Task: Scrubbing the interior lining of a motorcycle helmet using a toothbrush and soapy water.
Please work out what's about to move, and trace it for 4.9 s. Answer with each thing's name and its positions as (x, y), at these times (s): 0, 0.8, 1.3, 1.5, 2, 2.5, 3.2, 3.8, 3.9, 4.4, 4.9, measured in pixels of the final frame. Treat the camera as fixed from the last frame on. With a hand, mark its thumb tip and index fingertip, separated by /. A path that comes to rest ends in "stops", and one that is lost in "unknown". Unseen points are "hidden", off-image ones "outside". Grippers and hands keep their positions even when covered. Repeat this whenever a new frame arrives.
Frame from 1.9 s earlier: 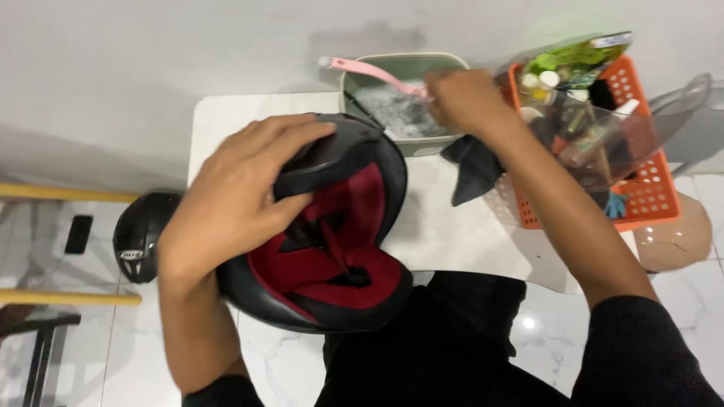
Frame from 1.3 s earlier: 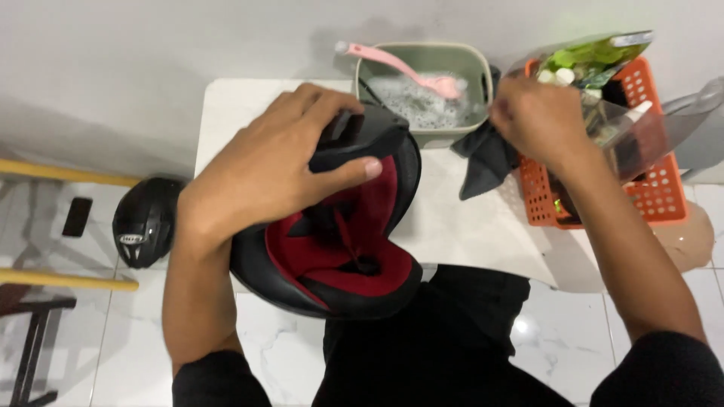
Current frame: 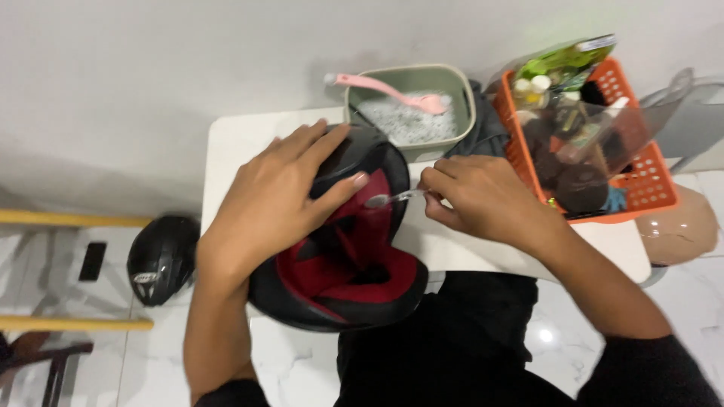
black helmet with red lining: (334, 228) (363, 203) (359, 203) (351, 200) (296, 197) (284, 167) (347, 172) (337, 175) (331, 175) (325, 185) (331, 185)
clear toothbrush: (407, 196) (395, 179) (377, 181) (369, 179) (376, 210) (348, 192) (338, 188) (337, 185) (333, 187) (333, 190) (334, 168)
dark grey cloth: (483, 130) (483, 130) (488, 130) (498, 129) outside (300, 116) stops
black and yellow screwdriver: hidden hidden hidden hidden hidden (464, 106) (489, 146) (534, 159) (534, 153) (538, 160) (538, 160)
pale green plastic basin: (409, 111) (409, 111) (409, 111) (409, 111) (409, 111) (409, 111) (409, 111) (409, 111) (409, 111) (414, 116) (452, 120)
left hand: (361, 180)/(347, 127) (368, 185)/(366, 180) (352, 185)/(353, 181) (340, 183)/(344, 178) (336, 205)/(330, 201) (309, 181)/(309, 177) (319, 170)/(327, 180) (316, 176)/(323, 175) (311, 180)/(319, 180) (309, 184)/(313, 182) (312, 169)/(314, 165)
right hand: (431, 196)/(430, 188) (524, 131)/(508, 103) (477, 145)/(487, 138) (505, 140)/(513, 134) (383, 22)/(367, 6) (374, 71)/(371, 47) (481, 175)/(501, 171) (547, 183)/(562, 184) (541, 166)/(550, 158) (424, 153)/(447, 155) (414, 145)/(431, 166)

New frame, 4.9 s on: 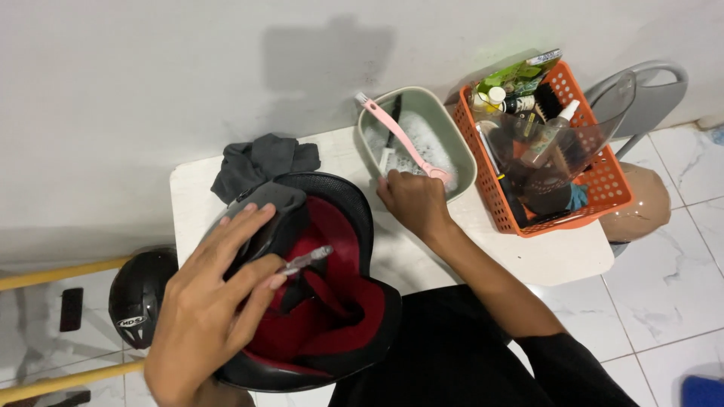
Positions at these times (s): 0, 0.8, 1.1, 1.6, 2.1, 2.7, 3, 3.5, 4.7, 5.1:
black helmet with red lining: (300, 283) (311, 294) (322, 298) (314, 291) (324, 209) (311, 195) (316, 194) (316, 202) (303, 200) (298, 198)
clear toothbrush: (300, 263) (343, 229) (369, 228) (469, 211) (549, 142) (445, 166) (445, 169) (445, 173) (456, 160) (380, 197)
pale green plastic basin: (415, 145) (434, 141) stops
left hand: (277, 272)/(279, 265) (312, 250)/(315, 240) (340, 252)/(338, 238) (282, 258)/(284, 202) (270, 169)/(296, 112) (277, 160)/(270, 118) (295, 150)/(275, 123) (290, 147)/(280, 128) (280, 150)/(269, 116) (321, 164)/(283, 129)
right hand: (380, 178)/(400, 197) (390, 242)/(401, 138) (364, 252)/(367, 220) (481, 215)/(471, 199) (569, 153)/(560, 138) (464, 171)/(445, 149) (436, 159)/(449, 166) (461, 170)/(454, 160) (469, 166)/(472, 158) (392, 196)/(395, 195)

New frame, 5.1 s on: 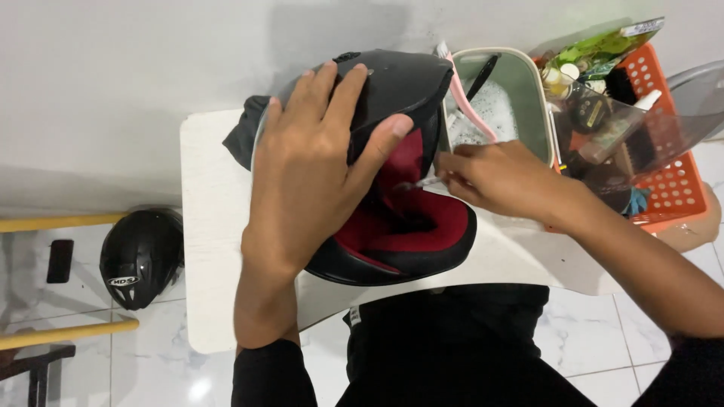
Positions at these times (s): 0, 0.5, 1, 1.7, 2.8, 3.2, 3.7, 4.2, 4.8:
clear toothbrush: (432, 181) (416, 174) (427, 178) (416, 128) (432, 142) (434, 163) (430, 185) (427, 165) (495, 158)
left hand: (403, 125)/(358, 73) (374, 109)/(348, 61) (373, 108)/(349, 63) (360, 99)/(344, 64) (365, 102)/(344, 60) (371, 108)/(348, 63) (394, 134)/(345, 68) (390, 123)/(342, 66) (392, 132)/(349, 67)
right hand: (448, 181)/(449, 180) (434, 173)/(443, 174) (443, 180)/(455, 183) (436, 128)/(445, 125) (457, 151)/(467, 153) (460, 171)/(464, 175) (447, 188)/(455, 193) (450, 174)/(456, 173) (497, 166)/(504, 175)

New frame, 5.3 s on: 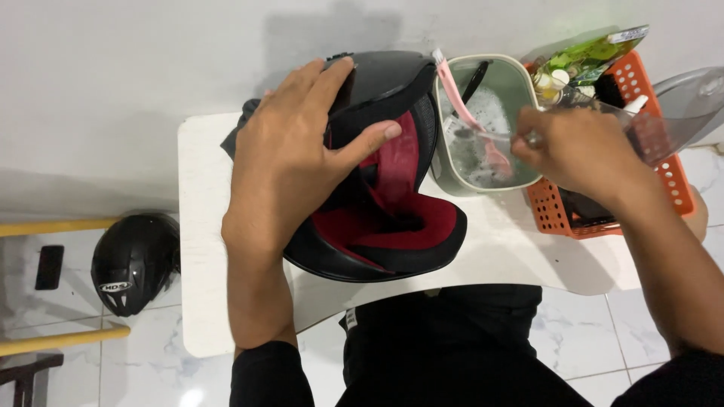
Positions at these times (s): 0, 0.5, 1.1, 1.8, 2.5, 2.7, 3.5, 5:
black helmet with red lining: (362, 167) (358, 165) (362, 166) (359, 137) (357, 151) stops
clear toothbrush: (496, 137) (435, 176) (424, 149) (429, 147) (422, 161) (417, 168) (418, 161) (439, 110)
left hand: (390, 128)/(346, 67) (395, 131)/(348, 68) (391, 138)/(344, 68) (340, 110)/(330, 36) (428, 142)/(346, 71) (423, 141)/(356, 60) (407, 139)/(358, 68) (396, 132)/(353, 59)
right hand: (518, 142)/(524, 145) (451, 190)/(458, 185) (442, 152)/(452, 146) (456, 149)/(462, 150) (428, 165)/(438, 164) (426, 176)/(436, 177) (438, 171)/(433, 168) (452, 122)/(465, 114)

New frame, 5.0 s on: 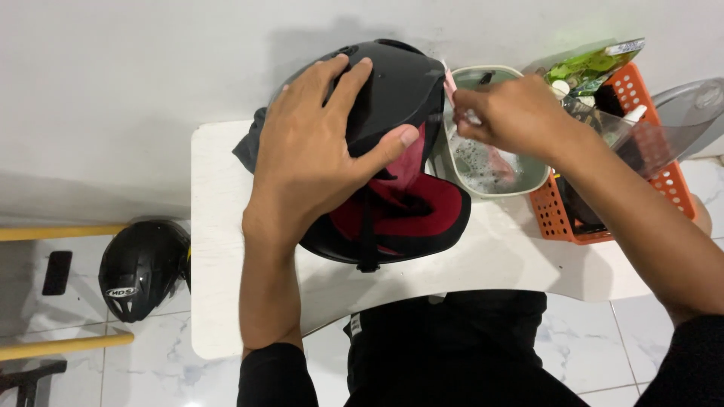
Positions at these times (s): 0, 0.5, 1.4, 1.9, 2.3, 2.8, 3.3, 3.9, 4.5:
black helmet with red lining: (365, 154) (366, 158) (367, 159) (369, 161) (368, 159) (368, 160) (373, 158) (373, 157) (407, 160)
clear toothbrush: (443, 116) (443, 119) (443, 112) hidden hidden hidden hidden (422, 138) (497, 124)
left hand: (405, 131)/(365, 64) (407, 135)/(368, 63) (406, 129)/(368, 62) (407, 130)/(369, 63) (406, 129)/(369, 62) (403, 129)/(366, 63) (404, 125)/(366, 62) (410, 131)/(372, 62) (405, 139)/(378, 73)
right hand: (457, 128)/(469, 120) (460, 130)/(473, 119) (475, 116)/(447, 106) (440, 101)/(441, 82) (438, 147)/(426, 138) (457, 132)/(453, 124) (457, 116)/(444, 98) (448, 142)/(425, 129) (511, 127)/(506, 125)

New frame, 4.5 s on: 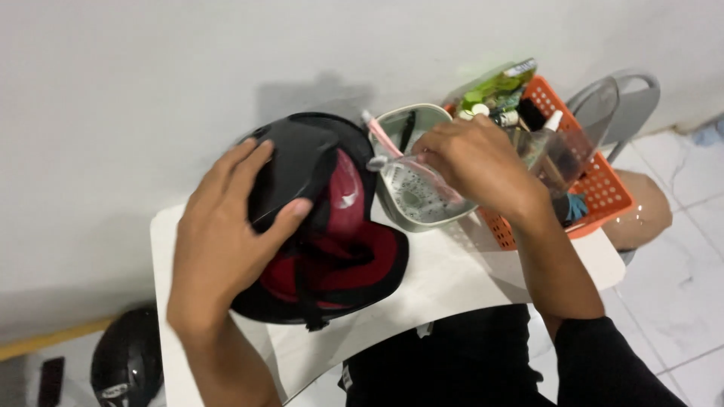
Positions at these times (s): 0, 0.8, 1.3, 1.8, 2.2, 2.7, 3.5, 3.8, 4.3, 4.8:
black helmet with red lining: (311, 218) (323, 206) (299, 212) (292, 212) (297, 211) (296, 211) (279, 224) stops
clear toothbrush: (407, 161) hidden hidden hidden hidden hidden (361, 204) (355, 195) (347, 181) (344, 171)
left hand: (301, 201)/(268, 146) (288, 179)/(262, 130) (295, 179)/(261, 128) stops
right hand: (419, 162)/(416, 160) (433, 184)/(422, 188) (428, 184)/(422, 189) (428, 195)/(430, 199) (436, 191)/(433, 202) (431, 203)/(439, 211) (382, 204)/(378, 199) (357, 149)/(357, 141) (363, 178)/(369, 173) (364, 164)/(355, 166)

